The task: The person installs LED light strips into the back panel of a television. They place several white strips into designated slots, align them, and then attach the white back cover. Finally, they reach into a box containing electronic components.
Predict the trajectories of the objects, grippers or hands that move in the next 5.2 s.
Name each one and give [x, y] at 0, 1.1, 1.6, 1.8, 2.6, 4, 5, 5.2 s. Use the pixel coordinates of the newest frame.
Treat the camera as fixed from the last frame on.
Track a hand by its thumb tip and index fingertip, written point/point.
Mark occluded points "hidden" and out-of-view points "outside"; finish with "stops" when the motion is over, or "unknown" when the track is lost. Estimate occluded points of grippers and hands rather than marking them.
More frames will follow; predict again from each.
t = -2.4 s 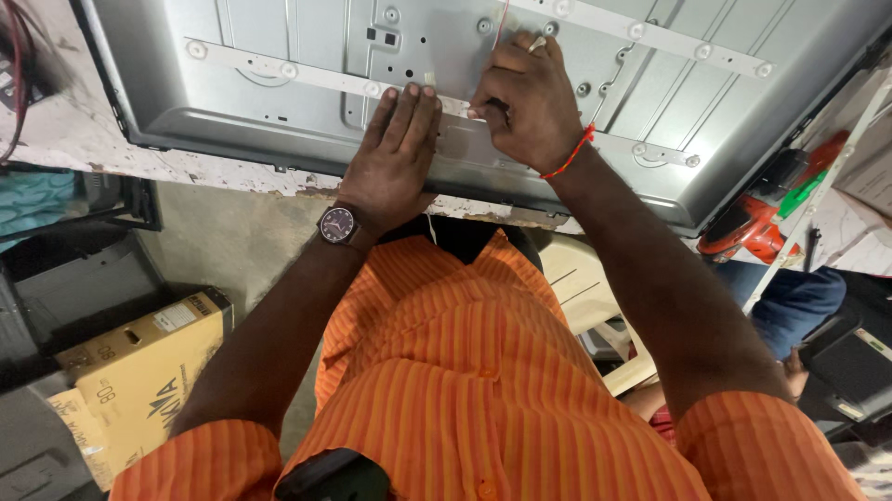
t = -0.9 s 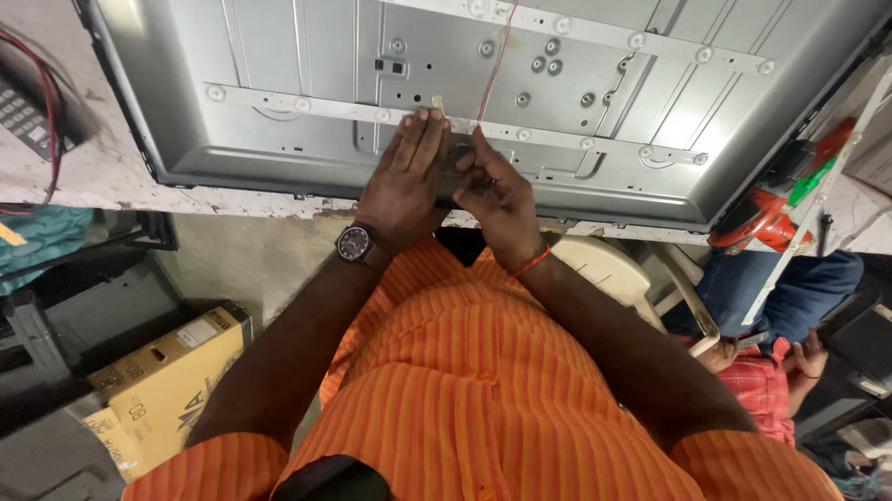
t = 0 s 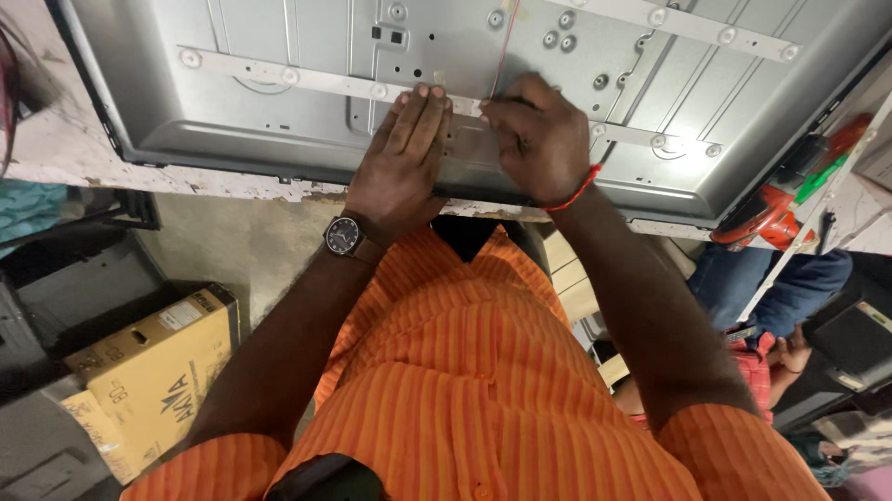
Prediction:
left hand: [440, 182]/[445, 102] [445, 173]/[439, 104] [448, 184]/[442, 104] [444, 186]/[442, 106] [445, 194]/[446, 106] [467, 204]/[440, 99] [452, 68]/outside [454, 70]/outside
right hand: [501, 121]/[486, 107] [494, 114]/[487, 106] [494, 104]/[492, 110] [496, 104]/[495, 112] [493, 112]/[496, 112] [539, 68]/[583, 3] [582, 74]/[624, 12] [581, 75]/[624, 13]

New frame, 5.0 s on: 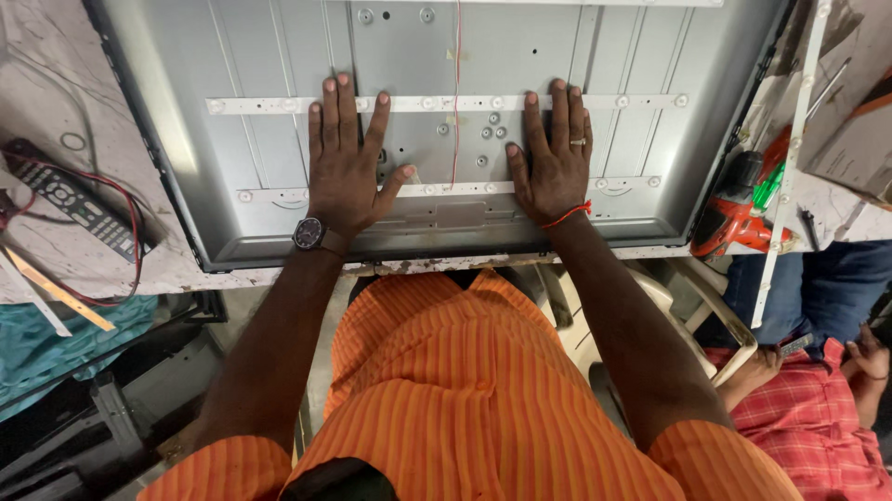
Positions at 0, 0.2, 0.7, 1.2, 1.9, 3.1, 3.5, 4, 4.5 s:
white perforated reflector sheet: hidden hidden hidden outside outside outside outside [427, 91] [471, 77]
left hand: [412, 164]/[379, 96] [413, 165]/[380, 96] [412, 166]/[379, 98] [410, 164]/[384, 96] [384, 178]/[350, 122] outside outside [169, 52]/[152, 41] [195, 36]/[196, 47]
right hand: [515, 144]/[532, 95] [513, 145]/[533, 96] [511, 147]/[532, 97] [544, 118]/[574, 70] outside unknown

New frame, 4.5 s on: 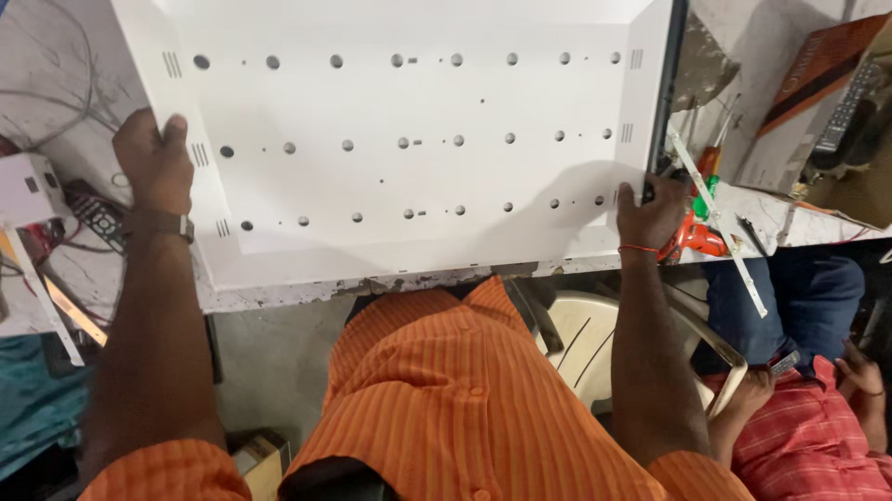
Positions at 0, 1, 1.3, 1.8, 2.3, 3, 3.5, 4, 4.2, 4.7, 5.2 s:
left hand: [182, 121]/[183, 129] [184, 162]/[115, 105] [254, 161]/[203, 111] [421, 194]/[412, 130] [441, 209]/[444, 154] [441, 170]/[439, 114] [436, 145]/[430, 89] [411, 136]/[395, 79] [405, 138]/[388, 79] [413, 196]/[387, 136] [417, 216]/[438, 197]
right hand: [624, 188]/[646, 180] [631, 187]/[644, 185] [630, 189]/[653, 180] [498, 161]/[521, 115] [451, 188]/[462, 137] [465, 154]/[479, 100] [458, 126]/[478, 69] [516, 107]/[546, 58] [514, 112]/[545, 63] [516, 167]/[550, 117] [503, 214]/[500, 202]

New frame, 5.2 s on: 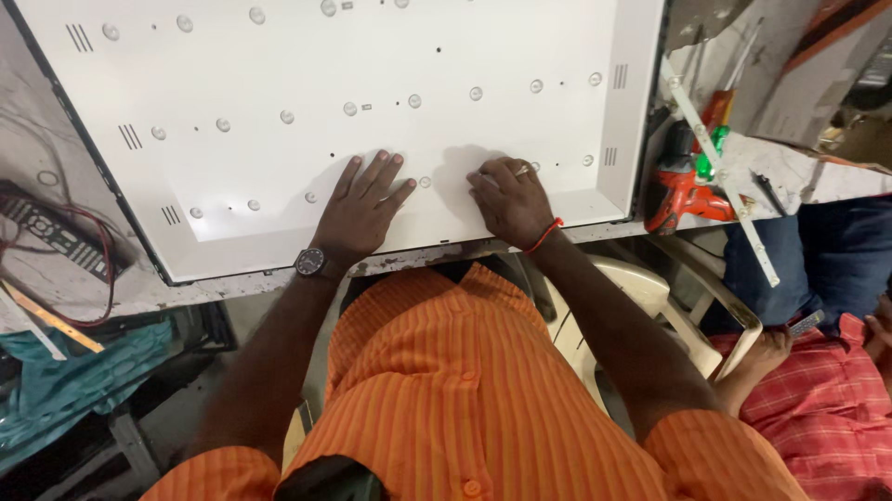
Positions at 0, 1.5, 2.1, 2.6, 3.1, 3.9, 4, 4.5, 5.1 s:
white perforated reflector sheet: [362, 109] [330, 111] stops
right hand: [479, 195]/[475, 182] [567, 139]/[571, 115] [551, 107]/[555, 90] [529, 78]/[547, 48] [520, 75]/[545, 37] [461, 105]/[476, 67] [485, 113]/[507, 75] [490, 188]/[520, 158] [455, 239]/[471, 206]

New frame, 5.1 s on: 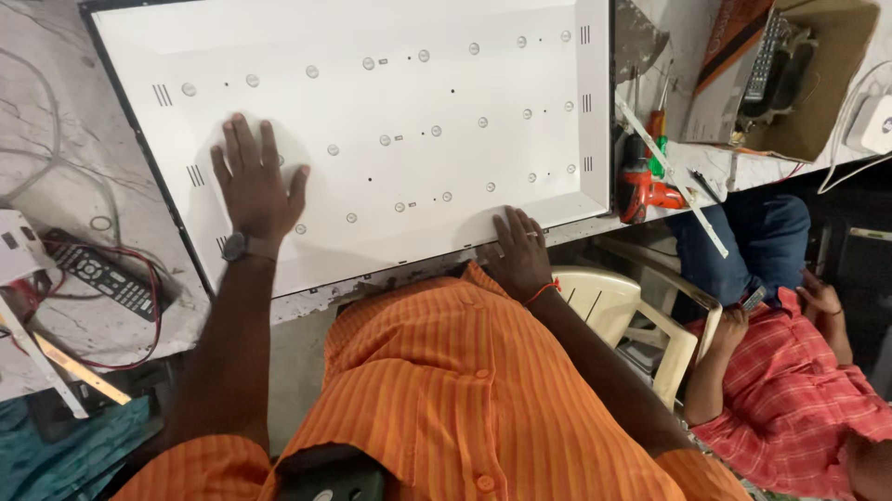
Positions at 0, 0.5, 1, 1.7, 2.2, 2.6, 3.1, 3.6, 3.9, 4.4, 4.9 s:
black Samsung remote control: [764, 58] [764, 58] [764, 58] [764, 58] [764, 58] [764, 58] [764, 58] [764, 58] [764, 58] [806, 71] [829, 67]
left hand: [305, 165]/[264, 121] [339, 230]/[314, 193] [344, 213]/[320, 179] [384, 217]/[342, 173] [384, 208]/[347, 168] [396, 216]/[356, 188] [489, 225]/[455, 201] [530, 239]/[494, 217] [531, 243]/[499, 217] [521, 243]/[494, 216] [524, 237]/[497, 210]
right hand: [488, 246]/[500, 214] [515, 236]/[522, 205] [528, 252]/[529, 223] [534, 285]/[533, 286] [573, 300]/[572, 304] [667, 270]/[658, 267] [778, 180]/[777, 176] [759, 163]/[757, 159] [742, 169]/[740, 162] [760, 114]/[784, 93] [744, 118]/[772, 90]

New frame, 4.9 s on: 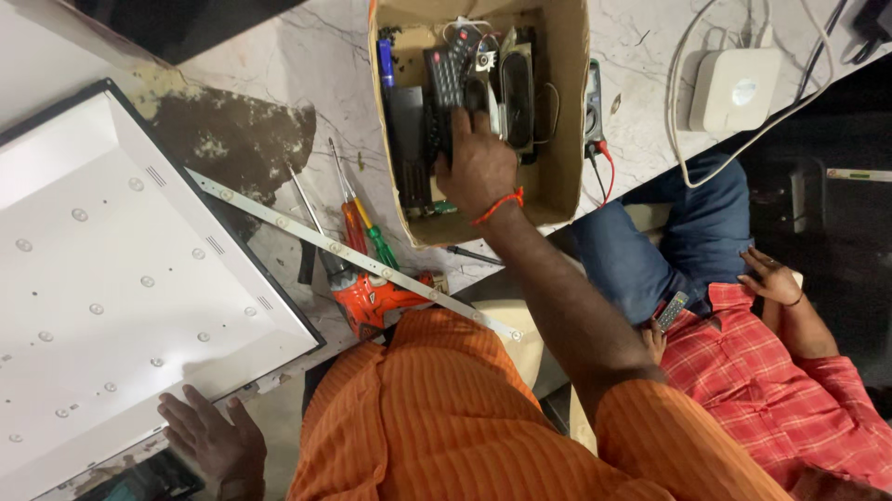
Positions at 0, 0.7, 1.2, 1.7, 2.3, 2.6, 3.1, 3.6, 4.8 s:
black Samsung remote control: [445, 97] [488, 140] stops
left hand: [234, 400]/[185, 389] [236, 391]/[186, 380] [242, 364]/[198, 345] [410, 238]/[385, 183] [508, 80]/[490, 52] [495, 96]/[484, 77] [483, 60]/[481, 55] [478, 57]/[477, 52] [486, 75]/[482, 59]
right hand: [444, 159]/[457, 112] [485, 80]/[512, 50] [497, 76]/[516, 70] [486, 70]/[512, 66] [515, 66]/[514, 68] [509, 61]/[517, 49] [513, 58]/[511, 52] [523, 66]/[524, 51] [531, 35]/[533, 31]

